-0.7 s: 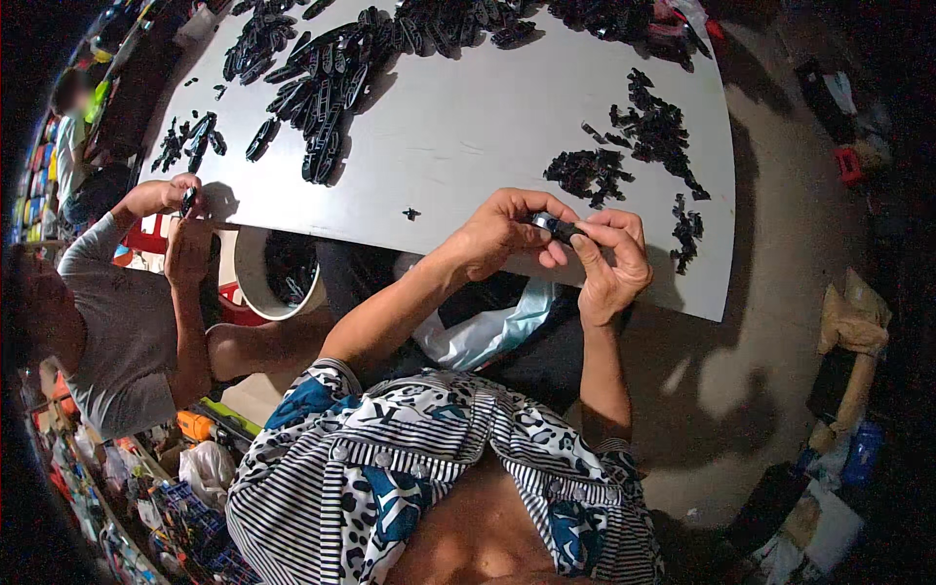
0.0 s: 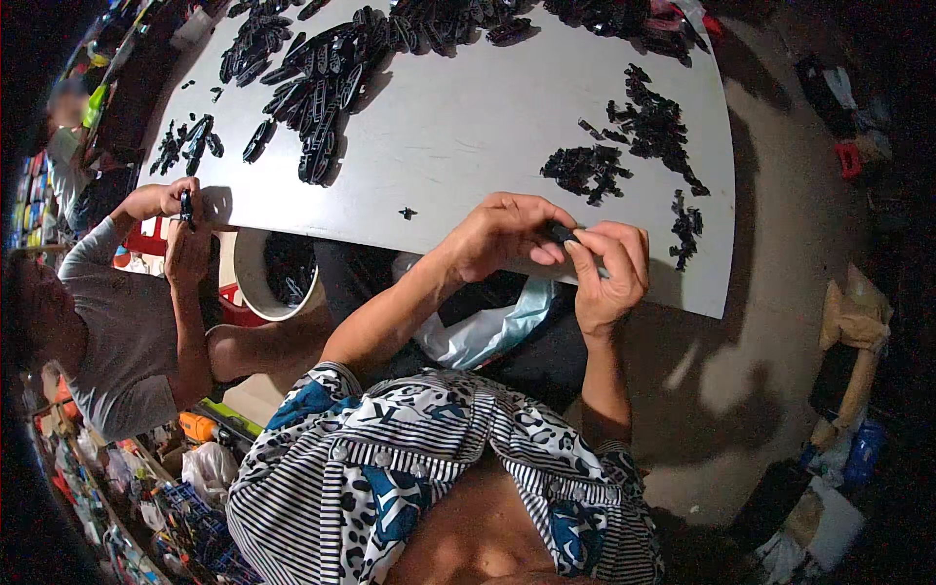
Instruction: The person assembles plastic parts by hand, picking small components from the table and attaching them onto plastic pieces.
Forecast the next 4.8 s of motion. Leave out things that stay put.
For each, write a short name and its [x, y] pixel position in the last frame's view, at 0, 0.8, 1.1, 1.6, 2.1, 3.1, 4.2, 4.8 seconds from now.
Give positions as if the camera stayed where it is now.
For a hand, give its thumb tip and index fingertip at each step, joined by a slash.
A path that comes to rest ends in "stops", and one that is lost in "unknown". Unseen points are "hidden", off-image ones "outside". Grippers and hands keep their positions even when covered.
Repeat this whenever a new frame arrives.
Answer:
black oblong plastic shell: [562, 234] [555, 236] [549, 233] [551, 243] [530, 274] hidden hidden hidden
black oblong plastic shell: [509, 29] [509, 29] [509, 29] [509, 29] [509, 29] [505, 31] [566, 188] [559, 199]
left hand: [545, 222]/[567, 219] [559, 263]/[567, 213] [560, 253]/[559, 230] [553, 240]/[553, 237] [528, 274]/[524, 273] [500, 41]/[512, 32] [543, 195]/[565, 180] [537, 188]/[554, 185]
right hand: [575, 242]/[585, 234] [577, 240]/[584, 234] [571, 241]/[579, 233] [563, 253]/[575, 244] [537, 283]/[549, 277] [560, 227]/[559, 224] [591, 209]/[587, 202] [593, 217]/[602, 208]

